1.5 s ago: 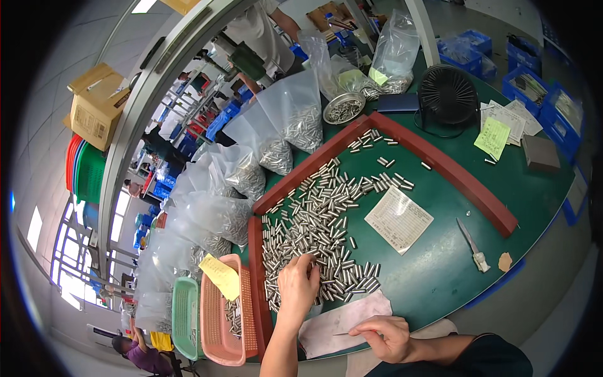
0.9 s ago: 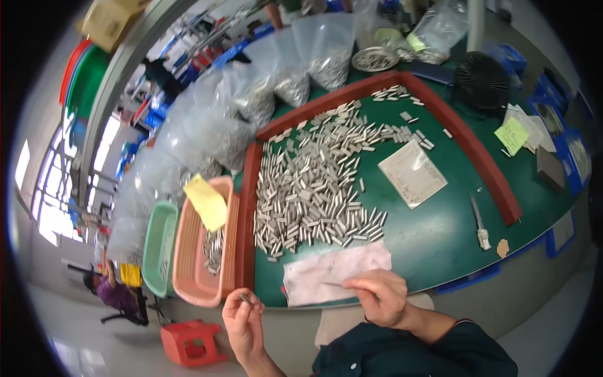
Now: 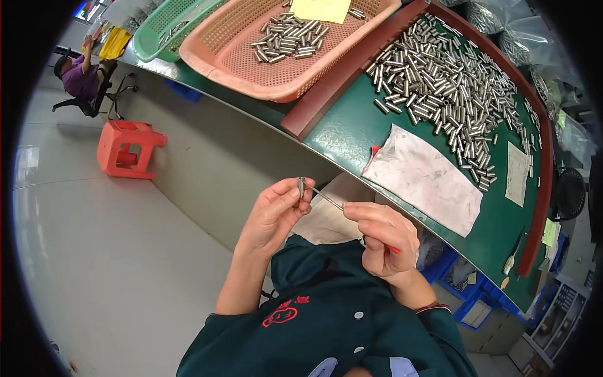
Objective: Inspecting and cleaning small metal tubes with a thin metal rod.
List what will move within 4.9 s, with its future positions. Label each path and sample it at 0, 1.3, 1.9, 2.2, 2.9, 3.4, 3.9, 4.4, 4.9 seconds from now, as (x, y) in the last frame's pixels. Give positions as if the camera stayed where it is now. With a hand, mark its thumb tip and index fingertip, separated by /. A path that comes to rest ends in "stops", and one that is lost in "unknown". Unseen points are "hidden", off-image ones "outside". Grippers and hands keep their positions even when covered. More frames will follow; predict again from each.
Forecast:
thin metal rod with red handle: (343, 209) (327, 218) (312, 216) (302, 242) (318, 217) (322, 232) (318, 223) (315, 224) (462, 198)
small metal tube: (301, 188) (288, 184) (288, 184) (268, 171) (284, 192) (273, 191) (282, 198) (286, 196) (362, 176)
left hand: (293, 189)/(308, 183) (285, 191)/(283, 181) (286, 192)/(282, 185) (262, 178)/(260, 171) (276, 197)/(274, 189) (264, 192)/(266, 187) (272, 197)/(280, 197) (274, 195)/(283, 197) (355, 176)/(353, 165)
right hand: (357, 230)/(359, 220) (335, 244)/(341, 238) (318, 248)/(315, 240) (312, 279)/(309, 273) (329, 247)/(331, 245) (329, 267)/(332, 266) (338, 248)/(337, 251) (321, 257)/(325, 252) (482, 240)/(488, 226)

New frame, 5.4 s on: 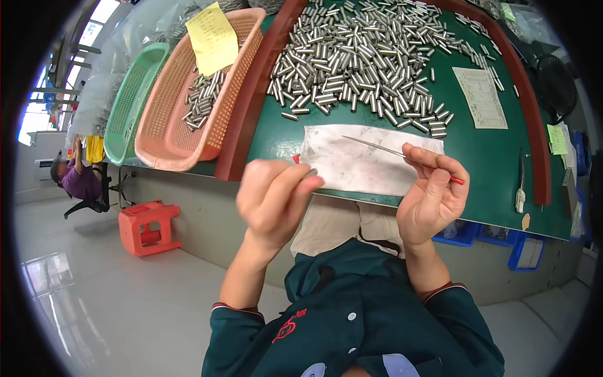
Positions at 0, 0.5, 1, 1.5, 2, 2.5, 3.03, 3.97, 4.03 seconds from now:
thin metal rod with red handle: (401, 155) (401, 151) (403, 148) (353, 197) (280, 223) (279, 228) (284, 226) (294, 224) (298, 224)
small metal tube: (310, 173) (256, 211) (270, 213) (270, 215) (273, 218) (271, 222) (271, 221) stops
left hand: (315, 167)/(305, 164) (238, 203)/(255, 215) (259, 203)/(269, 220) (257, 206)/(270, 221) (258, 210)/(272, 224) (261, 214)/(270, 231) (263, 214)/(270, 232) (261, 216)/(273, 224) (265, 218)/(273, 222)
right hand: (441, 170)/(437, 153) (448, 170)/(442, 152) (447, 163)/(440, 145) (403, 213)/(395, 194) (306, 225)/(301, 220) (310, 229)/(304, 223) (315, 235)/(308, 227) (329, 235)/(324, 226) (336, 236)/(330, 226)

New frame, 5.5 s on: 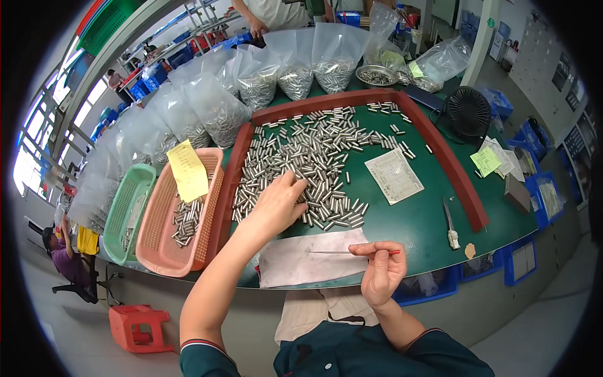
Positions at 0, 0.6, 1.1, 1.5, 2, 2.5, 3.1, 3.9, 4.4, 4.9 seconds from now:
thin metal rod with red handle: (352, 253) (354, 258) (276, 310) (260, 314) (250, 315) (254, 318) (250, 321) (250, 324) (256, 322) (249, 323)
small metal tube: hidden (283, 201) (234, 309) (243, 313) (248, 315) (244, 316) (242, 314) (241, 314) (242, 316) (246, 318)
left hand: (296, 206)/(298, 189) (283, 211)/(279, 196) (233, 313)/(231, 300) (240, 316)/(240, 305) (245, 319)/(247, 314) (242, 320)/(241, 317) (244, 318)/(237, 315) (245, 318)/(240, 315) stops
right hand: (381, 250)/(376, 245) (383, 257)/(377, 254) (301, 317)/(301, 308) (280, 319)/(277, 315) (272, 321)/(266, 315) (266, 327)/(261, 319) (269, 328)/(258, 328) (265, 338)/(259, 328) (275, 337)/(270, 325) (266, 333)/(261, 325)

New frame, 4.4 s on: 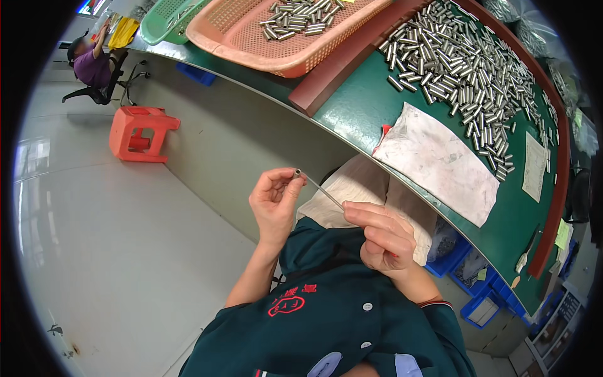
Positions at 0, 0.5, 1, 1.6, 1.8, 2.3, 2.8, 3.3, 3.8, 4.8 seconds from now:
thin metal rod with red handle: (343, 208) (331, 203) (343, 220) (336, 208) (324, 204) (336, 215) (482, 187) (478, 189) (473, 186) (470, 184)
small metal tube: (297, 173) (299, 178) (286, 169) (296, 182) (293, 177) (295, 167) (392, 168) (327, 152) (287, 145) (292, 154)
left hand: (297, 181)/(290, 172) (298, 185)/(293, 175) (275, 173)/(280, 166) (285, 179)/(299, 182) (281, 177)/(293, 177) (281, 171)/(290, 167) (395, 175)/(385, 157) (406, 153)/(405, 149) (274, 134)/(281, 153) (279, 137)/(286, 159)
right hand: (360, 248)/(364, 227) (348, 233)/(350, 219) (346, 262)/(362, 243) (341, 237)/(354, 224) (333, 228)/(338, 218) (332, 252)/(350, 231) (505, 222)/(506, 210) (499, 222)/(499, 209) (502, 223)/(500, 207) (501, 218)/(499, 204)

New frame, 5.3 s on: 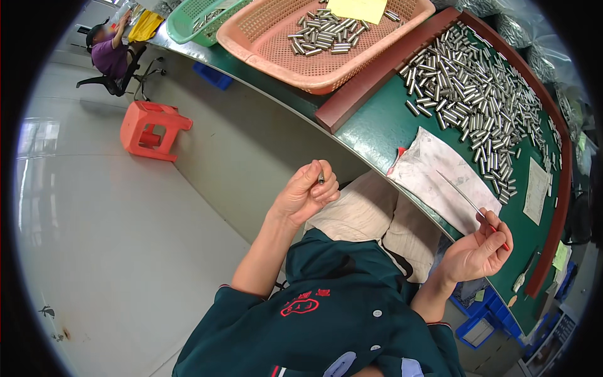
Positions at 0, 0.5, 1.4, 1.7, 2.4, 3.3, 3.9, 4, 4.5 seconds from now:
thin metal rod with red handle: (475, 208) (475, 208) (472, 216) (472, 219) (472, 219) (351, 214) (347, 216) (344, 217) (334, 215)
small metal tube: hidden hidden hidden hidden hidden (320, 185) (320, 186) (317, 185) (307, 177)
left hand: (309, 157)/(316, 183) (324, 175)/(338, 167) (334, 51)/(345, 26) (458, 112)/(461, 107) (476, 136)/(488, 132) (310, 189)/(312, 186) (314, 192)/(311, 187) (312, 190)/(309, 185) (302, 184)/(300, 180)
right hand: (501, 238)/(499, 224) (501, 239)/(498, 225) (490, 235)/(491, 229) (482, 231)/(485, 227) (477, 231)/(480, 227) (361, 243)/(367, 231) (340, 245)/(352, 230) (339, 244)/(350, 230) (340, 239)/(343, 231)

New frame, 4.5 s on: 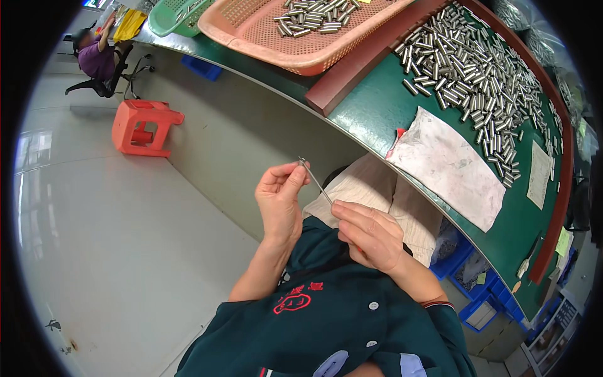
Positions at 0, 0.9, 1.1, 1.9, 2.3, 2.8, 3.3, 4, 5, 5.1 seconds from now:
thin metal rod with red handle: (332, 203) (325, 213) (341, 206) (340, 204) (327, 201) (349, 195) (342, 202) (346, 204) (385, 203) (395, 204)
small metal tube: (301, 163) (291, 160) (294, 160) (308, 171) (302, 170) (304, 171) (308, 175) (297, 172) (303, 168) (307, 167)
left hand: (297, 170)/(295, 166) (290, 167)/(283, 162) (284, 162)/(286, 160) (295, 171)/(305, 173) (292, 171)/(301, 172) (291, 171)/(301, 172) (297, 174)/(305, 177) (284, 170)/(296, 175) (289, 166)/(302, 172) (292, 166)/(302, 167)
right hand: (340, 227)/(342, 219) (330, 239)/(331, 231) (340, 238)/(352, 229) (343, 230)/(355, 224) (333, 227)/(338, 221) (359, 210)/(367, 208) (347, 221)/(355, 215) (350, 228)/(362, 219) (401, 233)/(411, 225) (414, 235)/(424, 226)

